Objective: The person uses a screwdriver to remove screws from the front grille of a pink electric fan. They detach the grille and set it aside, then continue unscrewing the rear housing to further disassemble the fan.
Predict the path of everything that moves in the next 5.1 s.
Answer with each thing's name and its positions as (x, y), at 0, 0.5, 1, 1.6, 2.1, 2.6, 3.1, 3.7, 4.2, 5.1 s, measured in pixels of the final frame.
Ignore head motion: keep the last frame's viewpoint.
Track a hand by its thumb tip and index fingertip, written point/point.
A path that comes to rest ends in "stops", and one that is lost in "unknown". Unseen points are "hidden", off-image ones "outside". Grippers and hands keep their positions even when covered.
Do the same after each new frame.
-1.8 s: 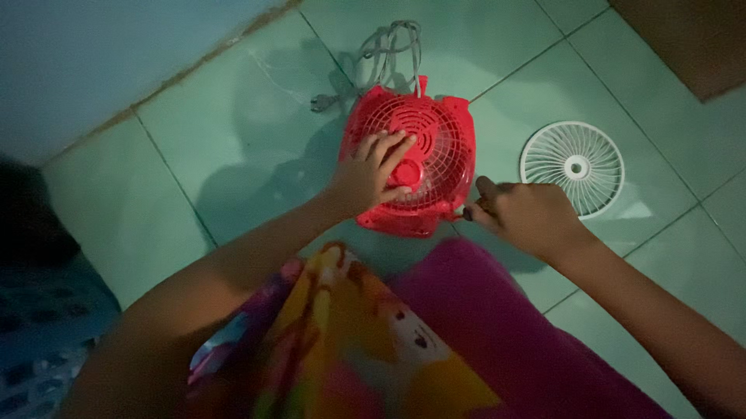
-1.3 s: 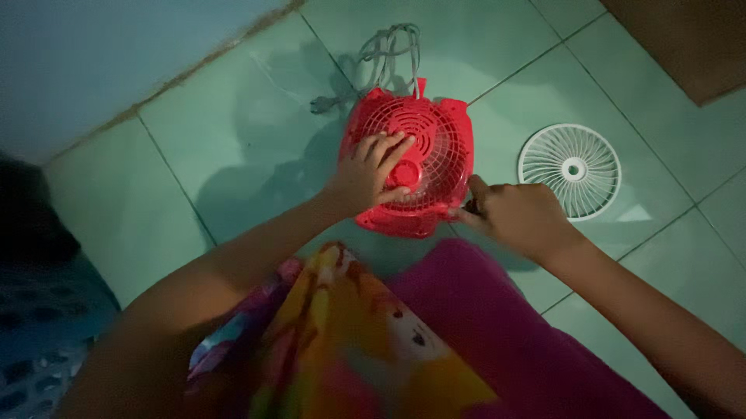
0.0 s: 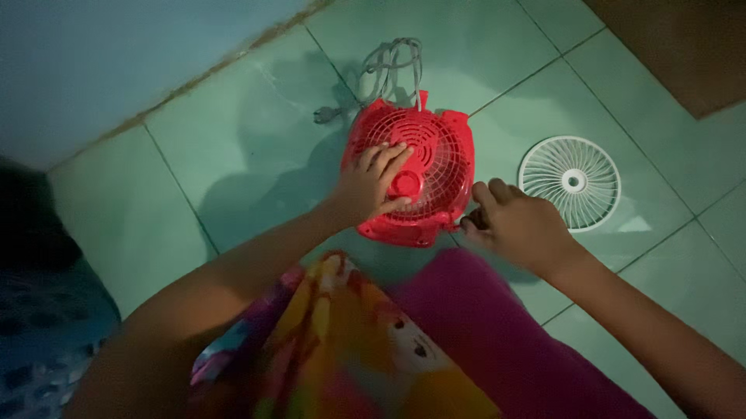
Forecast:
right hand: (468, 227)/(480, 194) (466, 228)/(493, 209) (468, 227)/(490, 210) (474, 233)/(478, 201) (466, 224)/(491, 208) (474, 234)/(493, 203) (473, 228)/(486, 204) (479, 222)/(496, 203) (486, 215)/(509, 204) (484, 240)/(489, 201)

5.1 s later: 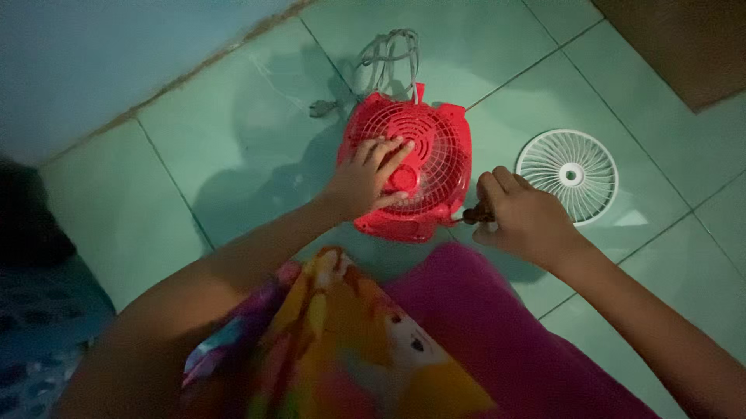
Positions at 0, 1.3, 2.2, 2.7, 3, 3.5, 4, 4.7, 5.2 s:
right hand: (481, 234)/(486, 195) (467, 218)/(485, 199) (464, 219)/(488, 206) (470, 215)/(492, 204) (468, 215)/(491, 205) (466, 217)/(489, 202) (469, 218)/(496, 209) (470, 217)/(491, 205) (474, 227)/(482, 195)

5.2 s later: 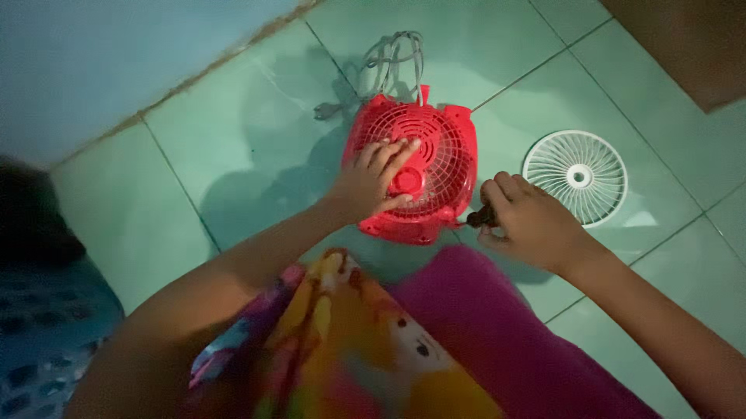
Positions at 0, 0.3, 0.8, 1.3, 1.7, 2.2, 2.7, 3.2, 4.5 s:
right hand: (480, 230)/(488, 198) (477, 220)/(497, 202) (477, 226)/(496, 207) (474, 225)/(486, 197) (470, 226)/(494, 206) (481, 212)/(508, 201) (476, 230)/(478, 198) (472, 229)/(480, 210) (474, 224)/(487, 202)

